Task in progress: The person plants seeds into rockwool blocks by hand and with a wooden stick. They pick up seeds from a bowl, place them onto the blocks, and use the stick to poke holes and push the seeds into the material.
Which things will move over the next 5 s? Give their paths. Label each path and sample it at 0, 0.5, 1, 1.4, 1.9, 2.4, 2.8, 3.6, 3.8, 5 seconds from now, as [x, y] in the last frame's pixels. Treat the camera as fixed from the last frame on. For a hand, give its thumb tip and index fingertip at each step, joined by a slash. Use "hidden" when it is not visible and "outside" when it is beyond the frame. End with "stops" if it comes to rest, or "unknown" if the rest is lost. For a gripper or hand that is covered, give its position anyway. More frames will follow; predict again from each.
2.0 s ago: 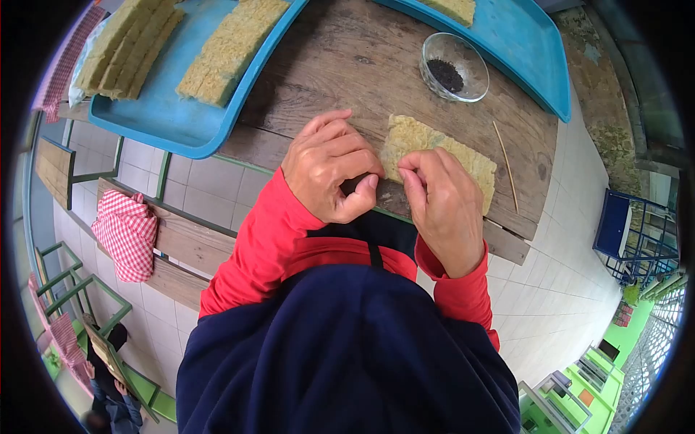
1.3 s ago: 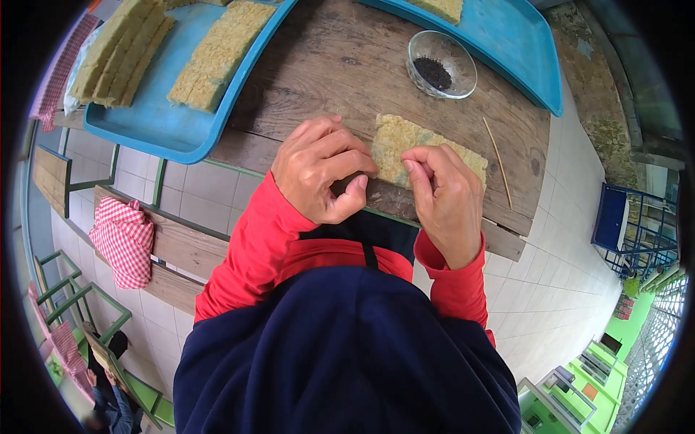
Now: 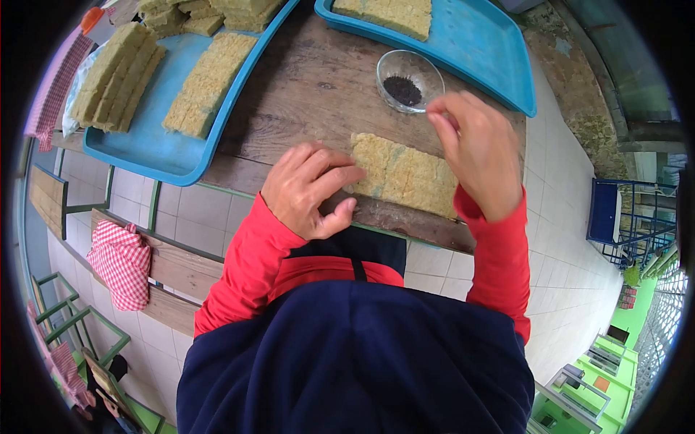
left hand: [344, 199]/[354, 178] [381, 212]/[395, 180] [373, 205]/[390, 192] [375, 203]/[387, 174] [377, 207]/[386, 185] [382, 214]/[387, 189] [383, 213]/[381, 187] [381, 213]/[384, 187] [380, 213]/[384, 187] [384, 217]/[396, 182]
right hand: [439, 114]/[439, 113] [409, 79]/[413, 78] [423, 191]/[427, 189] [409, 185]/[413, 182] [414, 184]/[417, 181] [414, 184]/[419, 183] [406, 181]/[411, 181] [415, 182]/[420, 179] [411, 183]/[416, 182] [420, 201]/[424, 198]

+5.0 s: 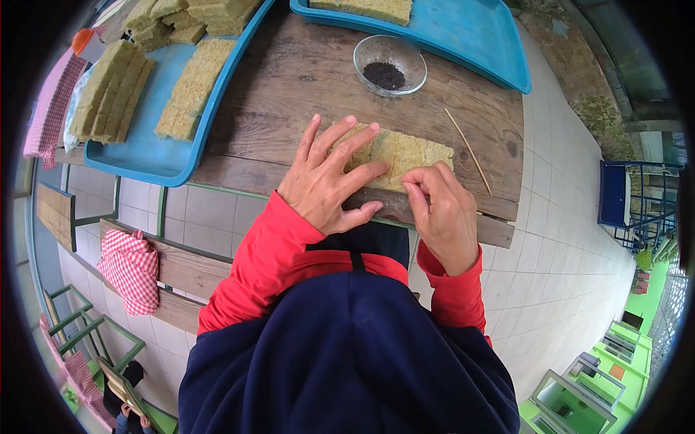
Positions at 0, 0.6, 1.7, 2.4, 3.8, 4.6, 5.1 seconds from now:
left hand: [374, 204]/[383, 168] [372, 204]/[383, 162] [383, 216]/[399, 191] [381, 213]/[391, 183] unknown
right hand: [409, 185]/[413, 182] [423, 175]/[424, 172] [408, 64]/[406, 65] [415, 79]/[419, 79] [439, 190]/[437, 186] [453, 185]/[454, 181] [447, 162]/[445, 157]

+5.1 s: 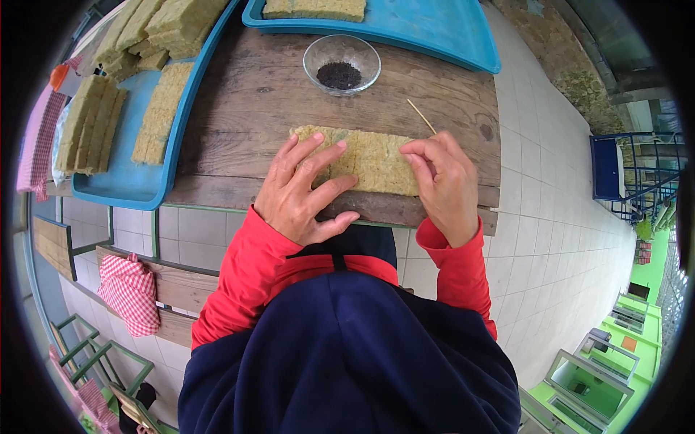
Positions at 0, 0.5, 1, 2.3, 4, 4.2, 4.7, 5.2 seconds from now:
right hand: [412, 155]/[409, 150] [419, 148]/[415, 144] [421, 146]/[415, 142] [426, 154]/[429, 151] [389, 156]/[394, 155] [394, 153]/[398, 153] [414, 155]/[413, 152] [387, 190]/[393, 188]

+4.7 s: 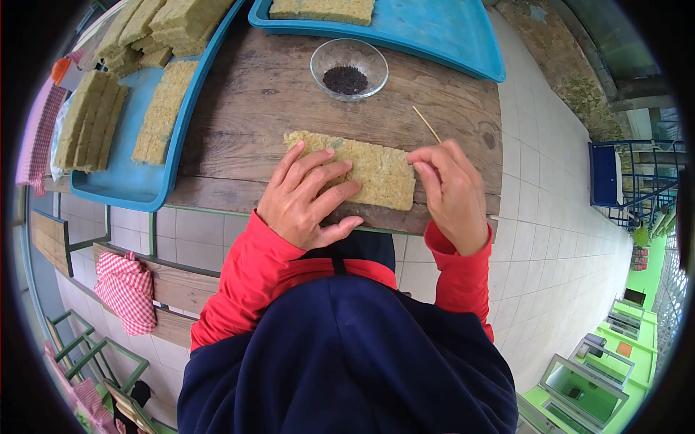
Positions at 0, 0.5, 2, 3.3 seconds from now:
thin wooden stick: [438, 140] [438, 140] [448, 146] [493, 205]
yellow rockwool slab: [349, 170] [349, 170] [347, 170] [350, 155]
left hand: [355, 216]/[353, 185] [355, 216]/[353, 185] [365, 209]/[380, 188] [370, 213]/[374, 173]
right hand: [419, 163]/[418, 160] [391, 197]/[397, 196] [459, 161]/[461, 162] [482, 202]/[473, 199]

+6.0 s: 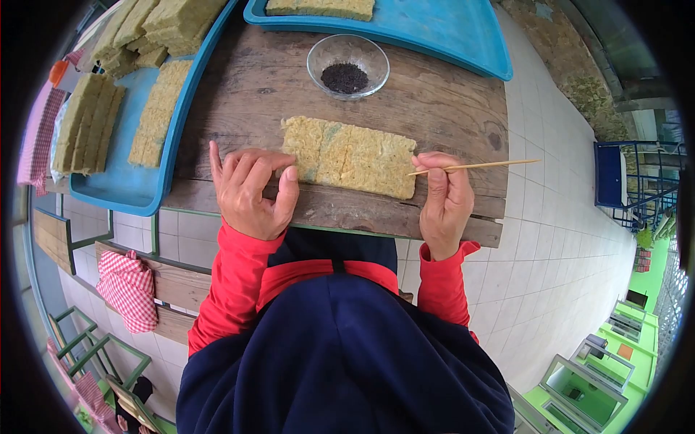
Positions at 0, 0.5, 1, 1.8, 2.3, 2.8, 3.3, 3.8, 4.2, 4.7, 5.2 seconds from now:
thin wooden stick: [474, 166] [463, 168] [458, 169] [460, 183] [449, 184] [446, 183] [445, 159] [435, 159] [437, 156] [429, 169] [419, 170]
right hand: [431, 165]/[423, 161] [418, 166]/[413, 164] [415, 166]/[411, 165] [407, 175]/[404, 176] [399, 178]/[397, 175] [400, 177]/[397, 175] [396, 159]/[390, 157] [386, 159]/[383, 157] [390, 159]/[385, 157] [375, 171]/[371, 171] [368, 172]/[364, 172]

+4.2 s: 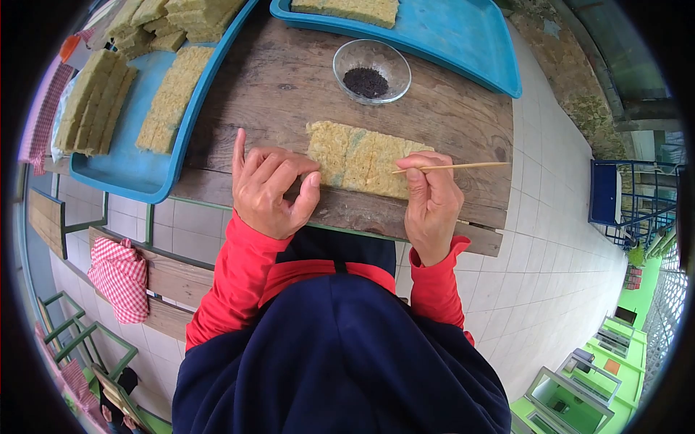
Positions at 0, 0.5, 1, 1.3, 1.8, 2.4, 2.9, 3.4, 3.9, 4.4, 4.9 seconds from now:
thin wooden stick: [452, 166] [445, 178] [435, 178] [441, 177] [430, 156] [418, 153] [448, 163] [427, 173] [411, 172] [407, 146] [394, 147]
left hand: [312, 173]/[311, 169] [313, 173]/[311, 171] [313, 173]/[311, 171] [313, 173]/[310, 170] [304, 172]/[305, 174] [303, 172]/[306, 173] [304, 174]/[307, 175] [305, 175]/[307, 178] [304, 175]/[308, 178] [295, 178]/[301, 183] [298, 179]/[301, 185]
right hand: [407, 165]/[403, 163] [393, 176]/[389, 175] [386, 176]/[382, 176] [391, 175]/[386, 174] [377, 160]/[372, 157] [370, 160]/[366, 157] [393, 161]/[386, 161] [370, 172]/[366, 172] [363, 173]/[360, 172] [351, 155]/[346, 153] [344, 155]/[339, 154]

